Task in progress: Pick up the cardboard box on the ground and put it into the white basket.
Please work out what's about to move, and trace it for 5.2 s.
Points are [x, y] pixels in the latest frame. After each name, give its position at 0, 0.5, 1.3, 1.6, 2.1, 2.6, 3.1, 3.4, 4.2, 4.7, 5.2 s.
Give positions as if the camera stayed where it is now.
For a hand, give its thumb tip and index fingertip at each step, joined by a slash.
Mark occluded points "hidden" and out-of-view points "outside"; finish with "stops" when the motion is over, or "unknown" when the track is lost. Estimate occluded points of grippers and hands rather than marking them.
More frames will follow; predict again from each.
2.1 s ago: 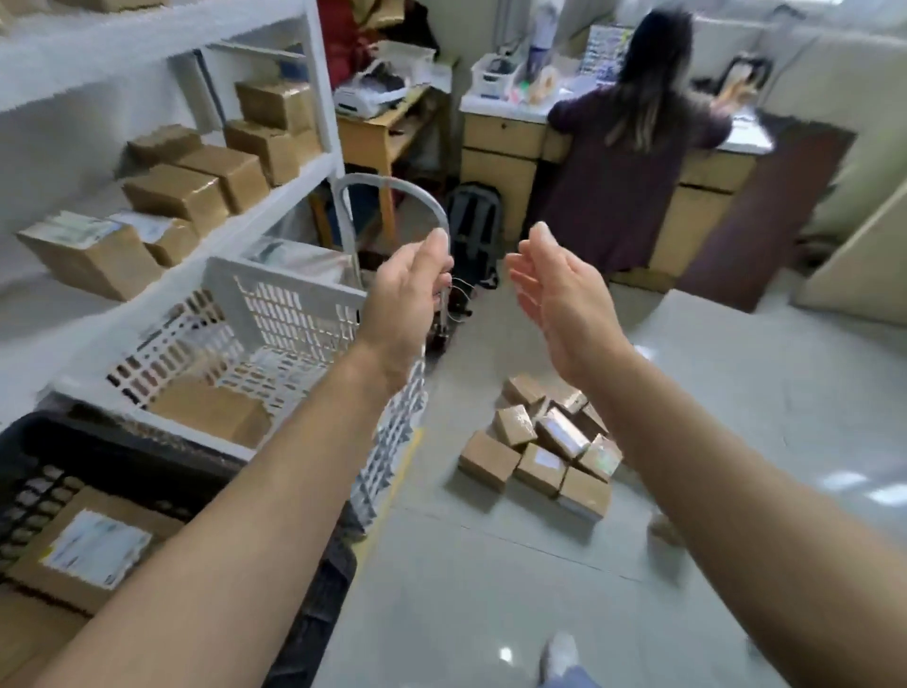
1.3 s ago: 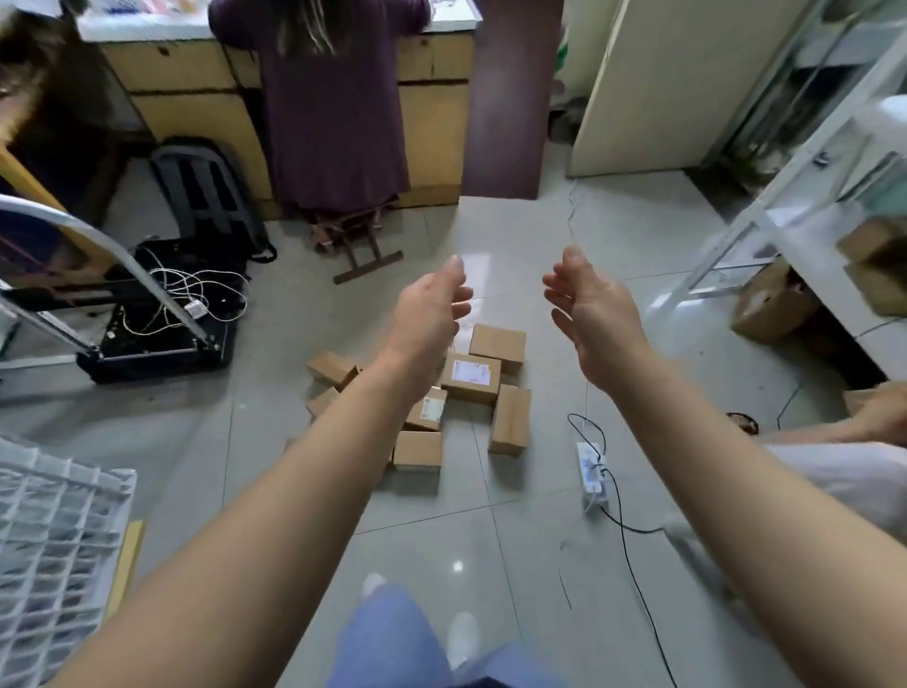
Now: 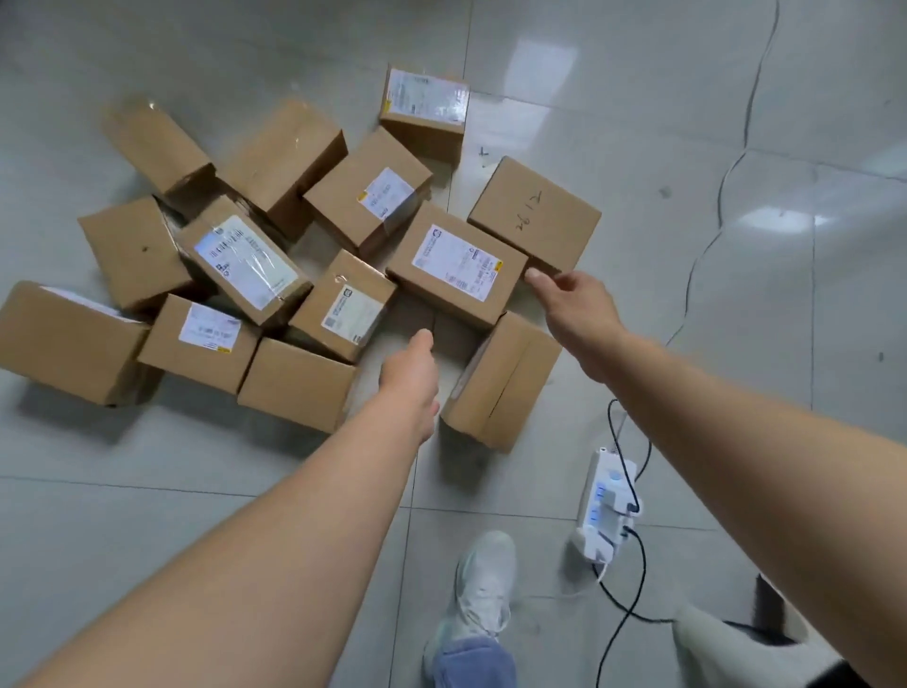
cardboard box with white shipping label and plain back: [502, 380] [502, 388] [477, 59] hidden hidden hidden hidden hidden hidden hidden hidden
left hand: [428, 337]/[439, 358] [440, 387]/[445, 398] unknown
right hand: [529, 266]/[530, 286] [505, 315]/[518, 332] unknown

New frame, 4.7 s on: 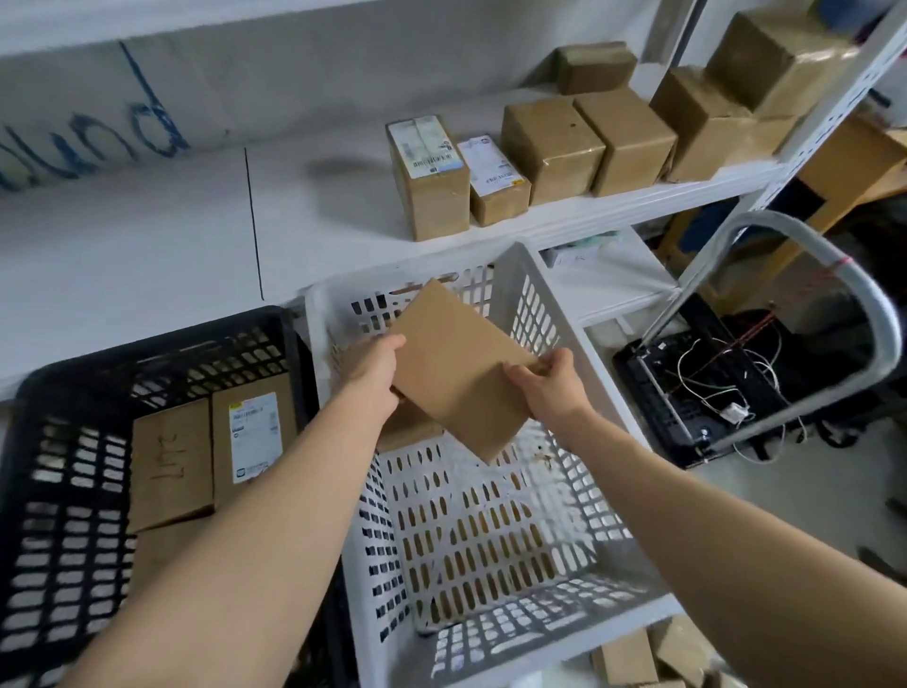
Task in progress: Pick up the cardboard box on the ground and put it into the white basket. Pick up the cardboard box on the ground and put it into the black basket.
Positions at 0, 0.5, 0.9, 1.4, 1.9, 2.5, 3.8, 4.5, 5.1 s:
cardboard box with white shipping label and plain back: [459, 369] [476, 353] [469, 359] [479, 370] stops
left hand: [404, 341]/[398, 342] [447, 333]/[426, 332] [442, 349]/[427, 352] [444, 321]/[445, 324] [497, 244]/[505, 251] outside outside outside outside
right hand: [507, 361]/[534, 361] [503, 363]/[521, 366] [494, 366]/[509, 365] [495, 335]/[498, 320] [575, 263]/[558, 276] outside outside outside outside

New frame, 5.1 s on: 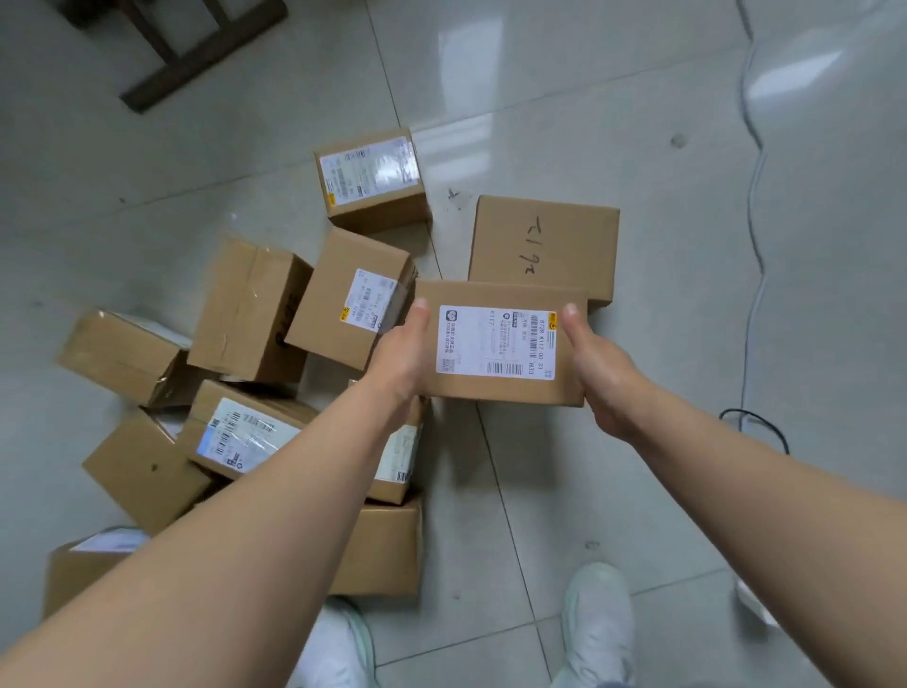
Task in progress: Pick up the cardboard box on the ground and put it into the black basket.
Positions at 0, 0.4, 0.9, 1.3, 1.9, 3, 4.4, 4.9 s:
labelled cardboard box marked 2615: [499, 342] outside hidden hidden hidden hidden hidden hidden
left hand: [422, 298]/[446, 327] outside unknown

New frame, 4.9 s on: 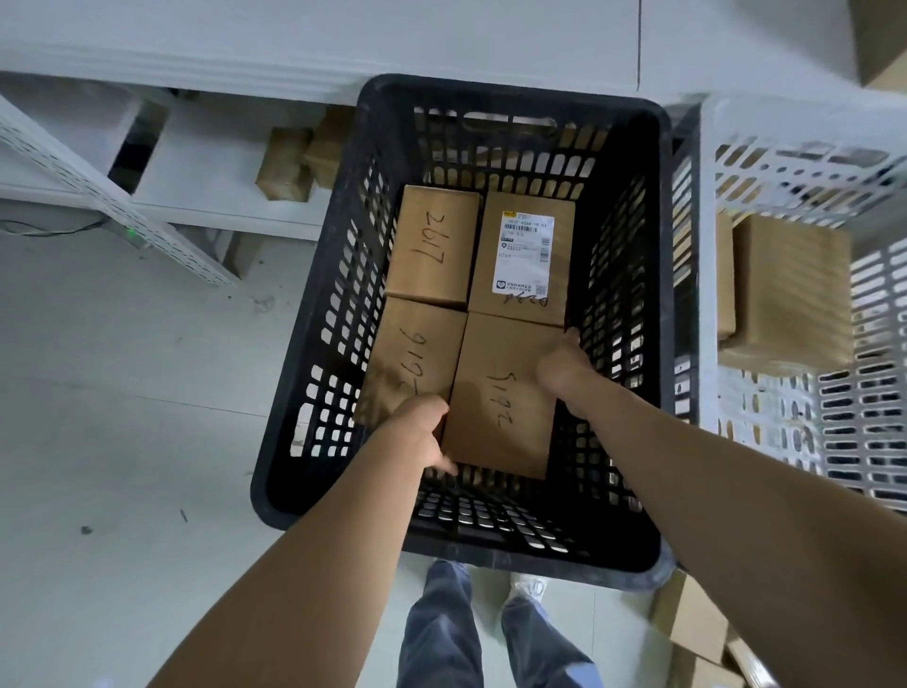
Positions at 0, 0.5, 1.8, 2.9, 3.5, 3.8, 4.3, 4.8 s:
labelled cardboard box marked 2615: [503, 394] [499, 393] [542, 452] stops
left hand: [451, 413]/[438, 414] [418, 400]/[401, 403] unknown

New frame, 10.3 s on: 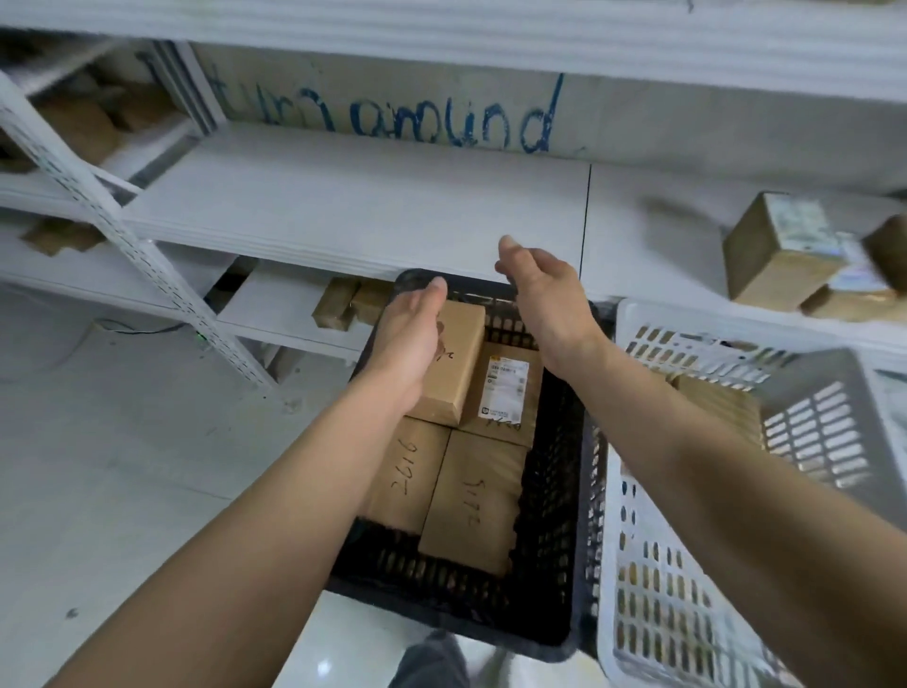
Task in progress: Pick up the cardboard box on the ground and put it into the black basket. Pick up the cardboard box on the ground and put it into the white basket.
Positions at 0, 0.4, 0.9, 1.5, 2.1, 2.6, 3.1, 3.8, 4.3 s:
left hand: [441, 278]/[440, 291] [650, 171]/[670, 180] unknown
right hand: [502, 237]/[498, 250] [822, 191]/[711, 204] unknown

